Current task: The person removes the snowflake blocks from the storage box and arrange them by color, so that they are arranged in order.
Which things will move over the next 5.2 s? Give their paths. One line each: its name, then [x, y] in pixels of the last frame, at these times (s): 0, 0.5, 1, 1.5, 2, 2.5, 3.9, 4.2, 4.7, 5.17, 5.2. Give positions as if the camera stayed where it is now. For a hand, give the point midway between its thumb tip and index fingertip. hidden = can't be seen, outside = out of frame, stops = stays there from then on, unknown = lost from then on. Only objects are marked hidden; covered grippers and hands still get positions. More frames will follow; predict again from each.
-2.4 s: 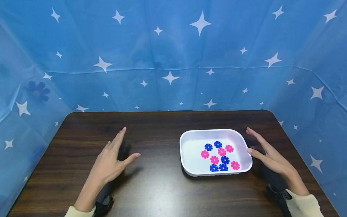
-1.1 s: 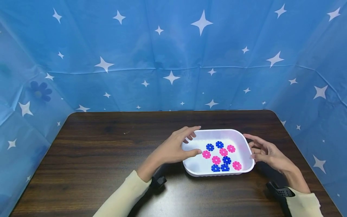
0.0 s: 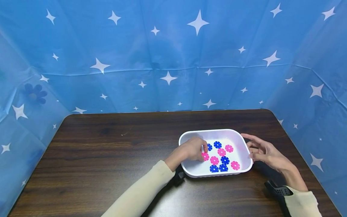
pink snowflake block: [205, 157] [208, 158] [212, 162] [212, 164] [204, 150] [168, 139] hidden hidden [148, 149] stops
left hand: [198, 154] [200, 153] [205, 159] [203, 157] [195, 146] [163, 135] [155, 140] [165, 137] [187, 136] [205, 146] [206, 147]

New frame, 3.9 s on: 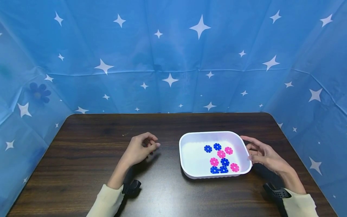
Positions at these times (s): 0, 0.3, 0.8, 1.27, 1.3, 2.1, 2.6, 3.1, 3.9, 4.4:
pink snowflake block: [214, 162] [214, 162] [214, 162] [214, 162] [214, 162] [214, 163] [213, 162] [208, 158] [188, 144] [162, 142]
left hand: [156, 140] [166, 138] [188, 137] [205, 147] [206, 148] [207, 159] [206, 157] [202, 152] [183, 140] [158, 137]

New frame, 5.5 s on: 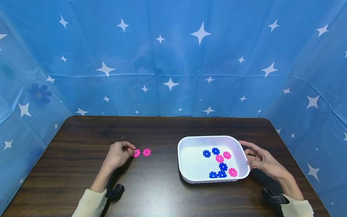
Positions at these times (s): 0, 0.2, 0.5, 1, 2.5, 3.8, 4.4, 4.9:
blue snowflake block: [214, 175] [214, 175] [214, 175] [214, 175] [214, 175] [212, 174] [213, 171] [210, 164]
left hand: [134, 147] [134, 146] [140, 144] [155, 136] [205, 160] [205, 170] [206, 163] [202, 157]

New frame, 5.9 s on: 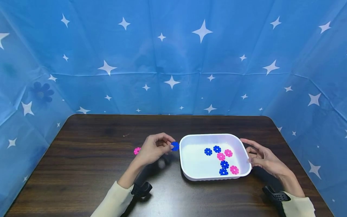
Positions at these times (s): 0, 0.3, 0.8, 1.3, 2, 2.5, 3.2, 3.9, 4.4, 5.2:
blue snowflake block: [175, 146] [162, 150] [150, 159] stops
left hand: [170, 142] [158, 145] [146, 152] [144, 153] [157, 146] [170, 140] [195, 142] [204, 148] [202, 149] [204, 153]

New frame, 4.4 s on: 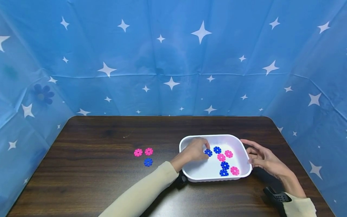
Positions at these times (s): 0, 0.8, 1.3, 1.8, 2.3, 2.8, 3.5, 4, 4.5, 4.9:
blue snowflake block: [208, 153] [211, 158] [213, 157] [209, 149] [199, 148] [180, 150] [155, 155] [141, 160] [138, 162] [138, 163]
left hand: [202, 150] [205, 154] [205, 151] [202, 145] [191, 144] [174, 146] [151, 150] [138, 154] [135, 157] [140, 150]

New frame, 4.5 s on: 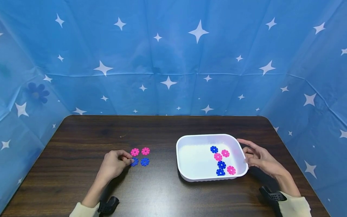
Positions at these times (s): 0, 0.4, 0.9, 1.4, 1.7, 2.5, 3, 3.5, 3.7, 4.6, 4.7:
blue snowflake block: [221, 172] [221, 172] [221, 172] [221, 172] [221, 172] [221, 172] [219, 172] [215, 169] [216, 170] [205, 159] [200, 157]
left hand: [132, 156] [137, 150] [157, 143] [181, 142] [196, 146] [213, 168] [212, 169] [208, 166] [209, 164] [197, 155] [192, 153]

